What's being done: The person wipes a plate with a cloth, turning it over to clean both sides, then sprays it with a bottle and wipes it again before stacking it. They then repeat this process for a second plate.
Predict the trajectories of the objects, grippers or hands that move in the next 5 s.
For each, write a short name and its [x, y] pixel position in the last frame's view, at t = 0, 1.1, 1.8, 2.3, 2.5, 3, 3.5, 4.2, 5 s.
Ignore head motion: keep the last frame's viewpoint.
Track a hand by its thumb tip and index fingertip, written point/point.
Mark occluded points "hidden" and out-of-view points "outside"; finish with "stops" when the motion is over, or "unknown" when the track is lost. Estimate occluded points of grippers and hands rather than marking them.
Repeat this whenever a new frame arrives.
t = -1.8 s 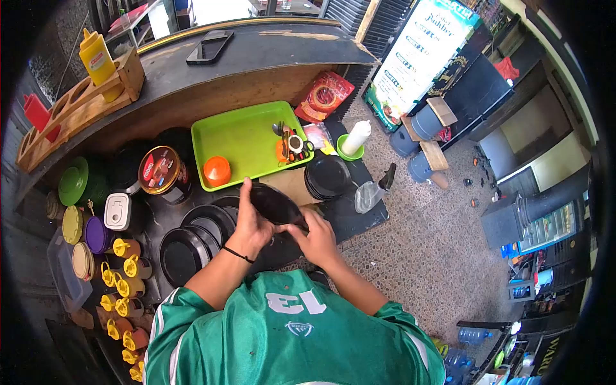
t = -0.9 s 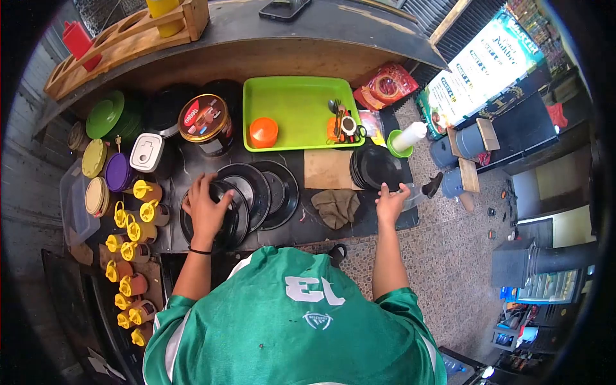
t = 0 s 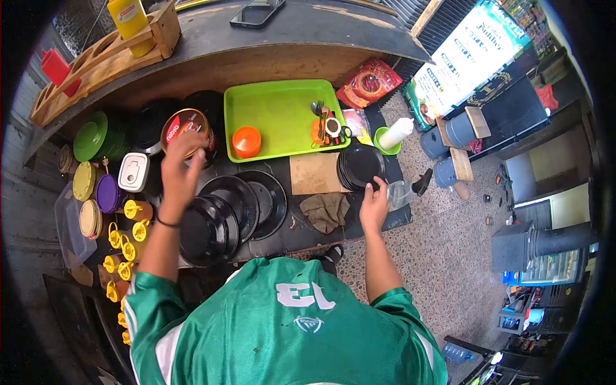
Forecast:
stack of black square plates: [205, 105] [205, 105] [205, 105] [205, 105] [205, 105] [205, 105] [205, 106] [172, 89] [111, 168]
left hand: [202, 153]/[203, 145] [198, 120]/[216, 94] [199, 113]/[224, 95] [194, 108]/[217, 93] [197, 106]/[221, 93] [195, 108]/[217, 98] [185, 111]/[199, 104] [166, 111]/[161, 89] [123, 188]/[95, 184]
right hand: [369, 185]/[375, 178] [344, 204]/[342, 202] [340, 203]/[340, 202] [336, 197]/[335, 197] [336, 197]/[335, 196] [335, 196]/[334, 195] [333, 195]/[331, 194] [328, 190]/[326, 189] [317, 225]/[320, 211]

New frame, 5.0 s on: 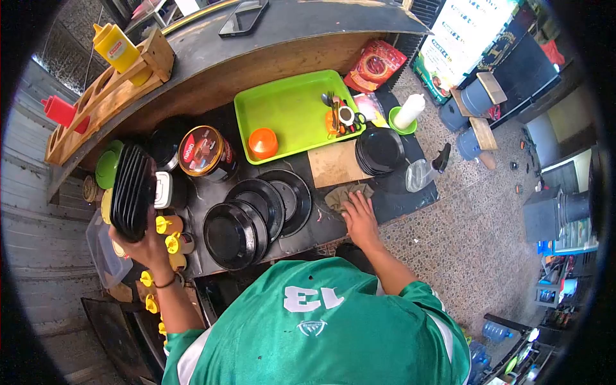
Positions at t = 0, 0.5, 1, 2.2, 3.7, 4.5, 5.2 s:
gray-brown cloth: [344, 197] [347, 226] [391, 202] [396, 206] stops
clear spray bottle with black trigger: [424, 172] [424, 172] [424, 172] [424, 172] [406, 233] [416, 235] [437, 182]
stack of black square plates: [133, 193] [322, 216] [366, 205] [379, 225] stops
black square plate: hidden hidden [357, 200] [354, 203] [359, 193] [346, 192] [340, 193]
left hand: [148, 208]/[121, 209] [312, 240]/[296, 217] [347, 227]/[356, 214] [344, 207]/[327, 198] [335, 196]/[338, 187] [325, 195]/[327, 182] [298, 196]/[338, 174]
right hand: [343, 215]/[344, 201] [361, 211]/[361, 209] [392, 205]/[399, 200] [427, 205]/[436, 192] [397, 229]/[393, 225] [403, 220]/[401, 215] [424, 185]/[456, 170]

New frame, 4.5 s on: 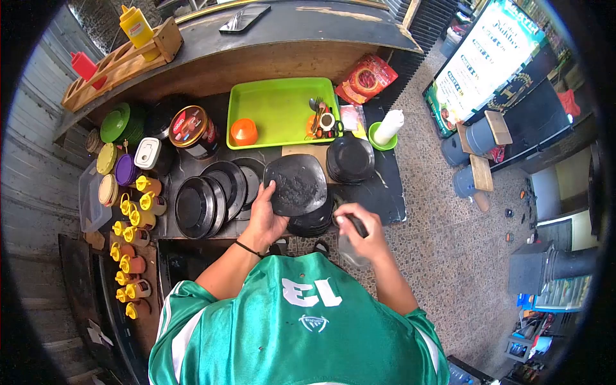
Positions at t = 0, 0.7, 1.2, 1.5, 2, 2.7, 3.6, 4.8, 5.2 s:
gray-brown cloth: [350, 213] [350, 213] [345, 210] [355, 201] [314, 175] [329, 151] [320, 143] [327, 173] [324, 168]
clear spray bottle with black trigger: [353, 241] [394, 197] stops
black square plate: [295, 185] [280, 181] [290, 185] [288, 186] [304, 172] [322, 174] [318, 166] [328, 143] [321, 142]
left hand: [273, 182]/[279, 172] [243, 174]/[284, 164] [250, 171]/[298, 162] [250, 171]/[298, 164] [275, 163]/[322, 164] [297, 146]/[338, 145] [298, 137]/[332, 128] [291, 122]/[305, 116] [277, 132]/[346, 145]
right hand: [340, 221]/[339, 216] [383, 199]/[421, 190] [343, 221]/[349, 212] [362, 201]/[366, 203] [330, 201]/[322, 183] [335, 158]/[334, 130] [329, 135]/[336, 108] [345, 155]/[353, 148] [325, 168]/[359, 128]

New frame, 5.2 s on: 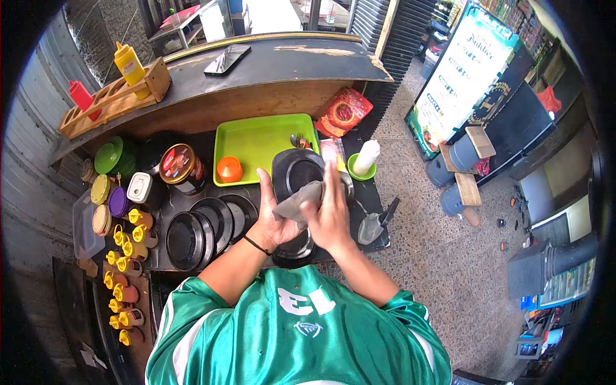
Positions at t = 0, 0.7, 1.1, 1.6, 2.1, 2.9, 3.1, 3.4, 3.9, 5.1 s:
gray-brown cloth: [298, 202] [322, 152] [303, 192] [338, 185] [309, 201] [354, 248] [365, 256] [372, 259] [353, 243] [318, 248]
black square plate: [297, 178] [305, 202] [298, 178] [285, 184] [291, 185] [336, 189] stops
black square plate: [294, 245] [294, 245] [294, 245] [294, 245] [294, 245] [294, 245] [294, 245] [294, 245] [296, 235] [272, 214]
left hand: [255, 171]/[319, 180] [283, 179]/[319, 176] [275, 178]/[292, 165] [242, 162]/[291, 145] [270, 171]/[302, 177] [358, 185]/[330, 165] [355, 184]/[327, 168] [333, 177]/[323, 176] [312, 262]/[313, 221] [243, 204]/[248, 204]
right hand: [299, 202]/[330, 163] [311, 151]/[323, 129] [272, 210]/[277, 172] [350, 175]/[340, 164] [287, 232]/[283, 200] [343, 247]/[343, 242] [351, 255]/[352, 248] [362, 258]/[358, 251] [341, 249]/[348, 230] [375, 211]/[394, 200]

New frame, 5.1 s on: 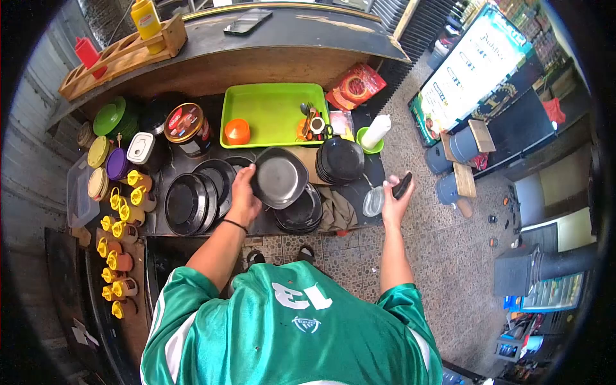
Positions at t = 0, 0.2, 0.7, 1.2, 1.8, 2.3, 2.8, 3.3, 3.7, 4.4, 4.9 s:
gray-brown cloth: [336, 210] [336, 210] [336, 210] [336, 210] [336, 210] [336, 210] [336, 210] [341, 207] [365, 180] [253, 210] [294, 166]
clear spray bottle with black trigger: [380, 197] [378, 203] [323, 238] [336, 230] [343, 227] [381, 183] stops
black square plate: [279, 178] [264, 176] [317, 198] [285, 178] [282, 190] [262, 191] [254, 195] [262, 195] [274, 200] [287, 166] [292, 164]
left hand: [253, 165]/[258, 165] [234, 169]/[257, 165] [289, 183]/[296, 182] [265, 180]/[283, 179] [261, 186]/[279, 184] [228, 179]/[268, 172] [217, 184]/[260, 173] [226, 181]/[270, 174] [240, 181]/[281, 179] [257, 176]/[298, 167] [282, 181]/[289, 141]
right hand: [384, 183]/[402, 174] [383, 183]/[388, 180] [299, 222]/[302, 211] [307, 211]/[317, 207] [324, 200]/[334, 201] [384, 175]/[394, 171] [344, 220]/[353, 215] [364, 201]/[363, 203] [388, 168]/[385, 169] [255, 225]/[277, 167] [289, 164]/[304, 132]

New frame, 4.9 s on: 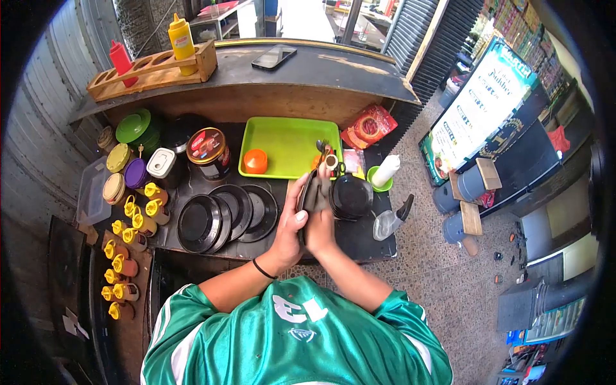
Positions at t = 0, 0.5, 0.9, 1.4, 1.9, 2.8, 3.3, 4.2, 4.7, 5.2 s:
gray-brown cloth: [314, 195] [304, 180] [294, 200] [295, 211] [353, 219] [299, 236] [296, 220] [294, 256] [329, 207] [314, 235]
black square plate: [307, 196] [292, 199] [307, 172] [266, 176] [304, 182] [285, 187] [283, 168] [277, 186] [271, 195] [283, 197]
left hand: [299, 209]/[307, 175] [272, 195]/[303, 177] [251, 247]/[255, 188] [236, 185]/[269, 157] [301, 194]/[282, 161] [255, 205]/[292, 192] [246, 184]/[286, 157] [237, 173]/[283, 152] [227, 175]/[275, 150] [256, 172]/[287, 172]
right hand: [305, 195]/[320, 167] [284, 196]/[311, 149] [265, 263]/[265, 195] [297, 214]/[297, 178] [311, 203]/[309, 198] [276, 258]/[260, 211] [261, 239]/[265, 173] [271, 238]/[258, 212] [310, 178]/[307, 161] [303, 227]/[299, 215]

